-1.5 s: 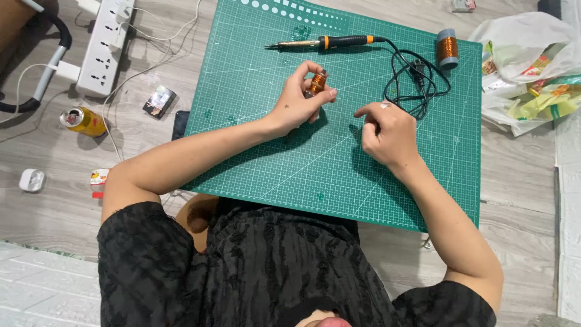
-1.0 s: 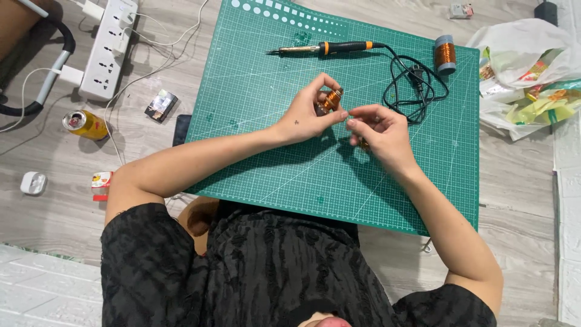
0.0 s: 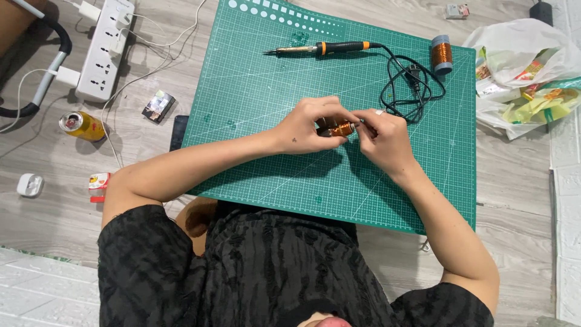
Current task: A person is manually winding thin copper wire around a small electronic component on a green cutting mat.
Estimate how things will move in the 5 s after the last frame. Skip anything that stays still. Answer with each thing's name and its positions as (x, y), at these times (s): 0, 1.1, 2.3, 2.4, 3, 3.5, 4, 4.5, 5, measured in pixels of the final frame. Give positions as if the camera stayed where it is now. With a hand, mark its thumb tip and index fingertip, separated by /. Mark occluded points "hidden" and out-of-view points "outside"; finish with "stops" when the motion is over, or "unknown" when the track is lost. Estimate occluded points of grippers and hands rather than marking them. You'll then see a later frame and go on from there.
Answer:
motor rotor with copper winding: (334, 131) (332, 130) (338, 121) (338, 119) (342, 116) (346, 124) (343, 124) (337, 118) (335, 110)
small copper wire coil: (371, 131) (388, 119) (364, 136) (362, 138) hidden hidden hidden hidden (370, 139)
left hand: (344, 135)/(356, 122) (337, 140)/(341, 117) (339, 130)/(339, 116) (340, 127)/(338, 113) (344, 124)/(346, 108) (345, 130)/(353, 120) (345, 132)/(343, 118) (341, 127)/(340, 111) (341, 119)/(340, 102)
right hand: (358, 121)/(350, 117) (350, 126)/(348, 125) (347, 124)/(345, 124) (347, 125)/(348, 123) (356, 121)/(349, 120) (364, 111)/(361, 113) (357, 116)/(361, 118) (350, 121)/(350, 123) (350, 124)/(342, 121)

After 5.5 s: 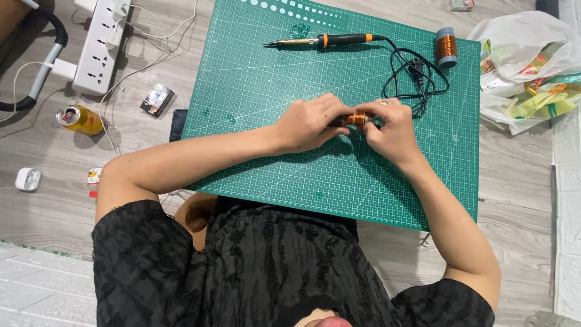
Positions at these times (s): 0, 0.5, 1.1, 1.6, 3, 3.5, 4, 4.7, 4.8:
motor rotor with copper winding: (347, 119) (346, 129) (337, 106) (345, 120) (342, 135) (342, 134) (339, 134) (344, 137) (345, 138)
left hand: (351, 131)/(350, 113) (346, 136)/(345, 121) (343, 115)/(340, 98) (348, 129)/(347, 116) (343, 146)/(346, 128) (345, 147)/(346, 127) (343, 151)/(344, 129) (351, 133)/(346, 133) (351, 132)/(345, 133)
right hand: (363, 119)/(353, 113) (360, 105)/(365, 110) (350, 119)/(348, 121) (362, 123)/(355, 120) (352, 126)/(360, 128) (353, 128)/(358, 126) (352, 130)/(355, 122) (352, 126)/(361, 95) (355, 125)/(361, 96)

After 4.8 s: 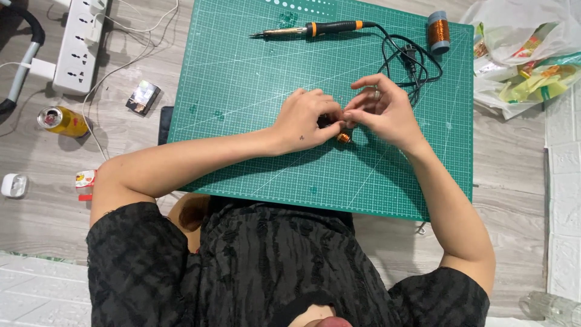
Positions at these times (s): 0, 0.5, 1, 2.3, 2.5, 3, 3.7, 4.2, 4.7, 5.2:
motor rotor with copper winding: (337, 131) (334, 129) (332, 124) (330, 122) (331, 123) (330, 122) (330, 122) (330, 122) (329, 121) (321, 105)
small copper wire coil: hidden hidden (349, 108) (353, 110) (354, 111) (363, 106) (373, 112) hidden hidden hidden
left hand: (343, 124)/(336, 126) (340, 121)/(337, 124) (340, 116)/(338, 107) (336, 116)/(333, 117) (338, 116)/(331, 116) (337, 116)/(331, 118) (336, 112)/(332, 116) (336, 112)/(331, 115) (335, 111)/(329, 113) (326, 95)/(321, 98)
right hand: (346, 117)/(352, 87) (347, 118)/(349, 110) (345, 114)/(348, 102) (350, 103)/(346, 105) (338, 124)/(339, 110) (348, 110)/(346, 107) (359, 115)/(355, 111) (374, 90)/(370, 82) (394, 89)/(380, 83) (376, 78)/(388, 88)

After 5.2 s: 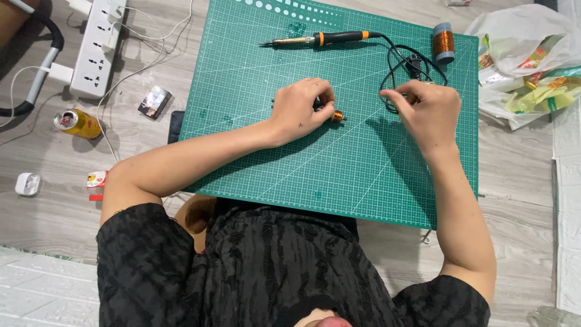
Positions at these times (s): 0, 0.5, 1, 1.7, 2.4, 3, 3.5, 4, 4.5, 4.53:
small copper wire coil: hidden hidden (423, 82) (426, 72) (448, 93) (461, 85) (462, 88) (464, 90) stops
right hand: (382, 86)/(393, 96) (405, 96)/(409, 102) (410, 77)/(417, 72) (438, 62)/(437, 59) (418, 75)/(426, 102) (435, 64)/(448, 88) (521, 53)/(486, 75) (419, 93)/(454, 110) (449, 91)/(447, 84) (453, 86)/(454, 80)

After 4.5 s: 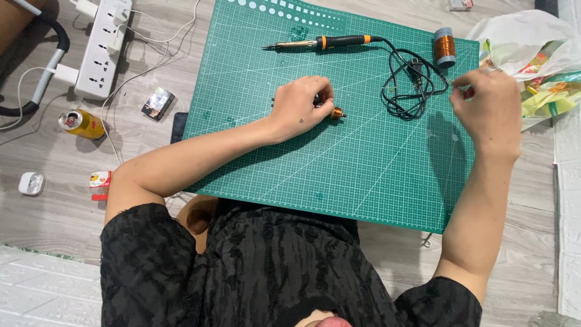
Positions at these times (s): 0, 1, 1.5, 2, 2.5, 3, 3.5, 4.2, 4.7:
motor rotor with copper winding: (327, 109) (325, 109) (326, 111) (334, 118) (335, 125) (335, 116) (338, 101) (345, 118) (342, 114)
small copper wire coil: (468, 93) (431, 98) (406, 102) stops
left hand: (328, 101)/(328, 103) (327, 101)/(328, 104) (331, 104)/(328, 104) (341, 112)/(338, 109) (339, 134)/(344, 119) (335, 126)/(340, 108) (340, 110)/(340, 94) (347, 128)/(352, 108) (343, 122)/(345, 107)
right hand: (455, 90)/(455, 83) (412, 104)/(404, 93) (351, 109)/(350, 93) (350, 117)/(345, 114) (356, 112)/(349, 113) (353, 116)/(346, 119) (349, 117)/(342, 118) (359, 116)/(352, 111) (355, 117)/(359, 124)

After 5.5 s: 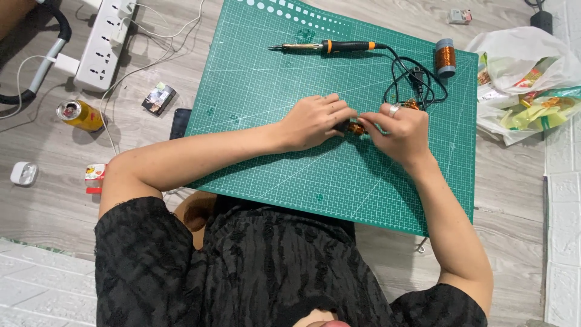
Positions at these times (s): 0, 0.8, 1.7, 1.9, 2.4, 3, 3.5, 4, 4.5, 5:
motor rotor with copper winding: (347, 126) (340, 103) (340, 104) (347, 113) (347, 130) (343, 107) (350, 123) (344, 119) (345, 106) (348, 111)
left hand: (346, 135)/(350, 119) (345, 112)/(345, 97) (344, 112)/(343, 100) (350, 120)/(352, 108) (347, 140)/(351, 122) (347, 115)/(347, 99) (352, 136)/(357, 116) (347, 129)/(350, 105) (349, 115)/(349, 96) (352, 121)/(354, 106)
right hand: (361, 117)/(365, 119) (354, 121)/(347, 120) (359, 125)/(350, 121) (362, 123)/(354, 120) (360, 118)/(358, 117) (360, 120)/(352, 120) (367, 112)/(360, 111) (354, 121)/(359, 124) stops

